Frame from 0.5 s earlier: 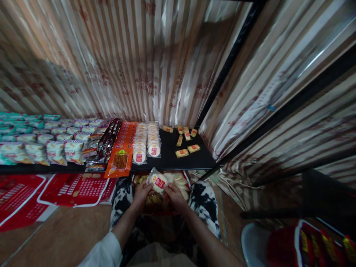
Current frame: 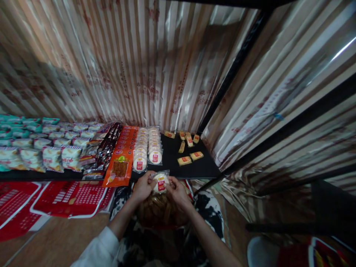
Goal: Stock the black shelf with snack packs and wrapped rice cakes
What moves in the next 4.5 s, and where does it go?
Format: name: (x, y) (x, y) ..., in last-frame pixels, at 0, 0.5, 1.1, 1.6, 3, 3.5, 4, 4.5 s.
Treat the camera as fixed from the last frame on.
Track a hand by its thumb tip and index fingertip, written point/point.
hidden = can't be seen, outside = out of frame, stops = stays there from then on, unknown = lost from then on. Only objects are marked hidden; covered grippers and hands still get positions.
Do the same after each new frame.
wrapped round white rice cake: (161, 183) (158, 165) stops
wrapped round white rice cake: hidden hidden hidden hidden (151, 199) (154, 194) (161, 196) (162, 193)
left hand: (155, 181)/(156, 175) (155, 175)/(158, 167) (154, 176)/(157, 167) (148, 184)/(154, 181) (145, 195)/(144, 196) (150, 190)/(146, 191) (157, 197)/(156, 194) (156, 195)/(152, 187)
right hand: (164, 183)/(164, 179) (161, 165)/(161, 165) (159, 164)/(162, 159) (164, 170)/(164, 165) outside outside (170, 189)/(165, 196) (168, 198)/(168, 189)

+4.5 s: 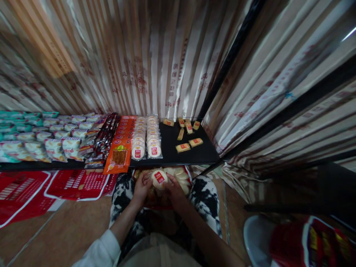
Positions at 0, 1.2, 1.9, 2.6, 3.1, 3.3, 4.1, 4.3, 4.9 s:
wrapped round white rice cake: (159, 178) (157, 171) (155, 157) (155, 153) (154, 151) (154, 150) stops
left hand: (153, 179)/(150, 173) (161, 179)/(158, 174) (154, 169)/(156, 160) (155, 166)/(156, 156) (155, 161)/(156, 153) (156, 160)/(157, 151) (157, 157)/(156, 148) (155, 161)/(156, 153) (157, 188)/(161, 185)

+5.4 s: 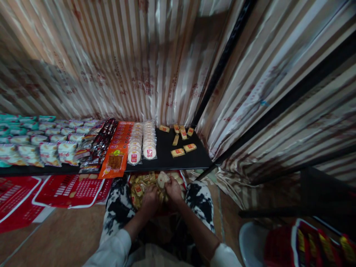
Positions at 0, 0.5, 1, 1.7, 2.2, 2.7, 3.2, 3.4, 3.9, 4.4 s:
wrapped round white rice cake: (163, 179) (157, 182) (151, 184) (149, 186) (144, 173) (151, 160) (151, 157) stops
left hand: (156, 194)/(160, 190) (158, 191)/(158, 182) (146, 188)/(149, 179) (143, 181)/(146, 174) (141, 173)/(140, 169) (146, 161)/(146, 154) (149, 169)/(152, 160) (149, 169)/(153, 161) (148, 171)/(151, 162) (162, 193)/(168, 191)
right hand: (168, 183)/(168, 177) (158, 188)/(158, 184) (159, 182)/(158, 175) (151, 182)/(153, 180) (148, 173)/(151, 173) (154, 161)/(155, 159) (155, 158)/(156, 158) (156, 158)/(156, 155) (158, 161)/(159, 157) (174, 179)/(175, 172)

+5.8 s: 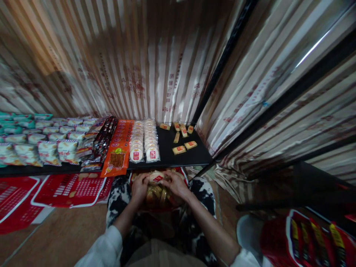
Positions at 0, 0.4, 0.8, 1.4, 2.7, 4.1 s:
wrapped round white rice cake: (156, 178) (149, 174) (144, 171) (145, 171) (136, 163) (137, 158)
left hand: (148, 177)/(150, 176) (142, 176)/(143, 176) (138, 173)/(139, 174) (137, 173)/(136, 172) (134, 167)/(134, 160) (137, 162)/(137, 156)
right hand: (161, 181)/(160, 175) (154, 178)/(155, 176) (148, 176)/(150, 174) (146, 175)/(148, 177) (140, 160)/(141, 161) (152, 157)/(154, 150)

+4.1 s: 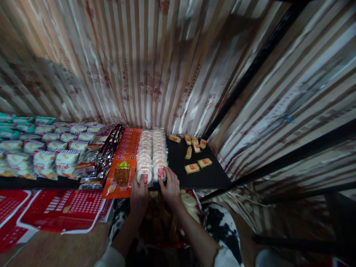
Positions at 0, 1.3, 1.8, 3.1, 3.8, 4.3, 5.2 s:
wrapped round white rice cake: hidden (182, 213) (187, 206) (179, 215) (170, 204) (166, 184) (163, 176)
left hand: (145, 184)/(145, 175) (179, 235)/(185, 230) (171, 224)/(177, 219) (174, 218)/(170, 207) (165, 211)/(162, 201) (163, 208)/(164, 191) (164, 198)/(164, 183)
right hand: (161, 177)/(165, 168) (188, 206)/(182, 199) (195, 200)/(189, 194) (192, 205)/(187, 208) (177, 203)/(177, 199) (172, 181)/(170, 180) (168, 174)/(168, 172)

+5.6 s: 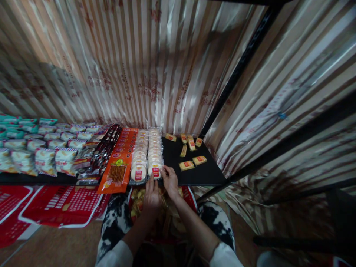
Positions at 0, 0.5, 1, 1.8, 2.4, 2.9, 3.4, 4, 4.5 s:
wrapped round white rice cake: hidden hidden (175, 214) (170, 209) (162, 200) (160, 198) (159, 198) (157, 176) (156, 172)
left hand: (157, 192)/(158, 180) (158, 193)/(158, 182) (169, 217)/(171, 212) (158, 208)/(161, 208) (153, 197)/(150, 195) (155, 200)/(154, 197) (154, 194)/(155, 185) (155, 194)/(158, 182) (155, 189)/(158, 179)
right hand: (162, 169)/(161, 167) (165, 170)/(165, 167) (175, 217)/(173, 207) (173, 209)/(170, 190) (166, 205)/(166, 201) (163, 205)/(165, 199) (165, 194)/(164, 189) (163, 176)/(162, 175) (163, 172)/(163, 171)

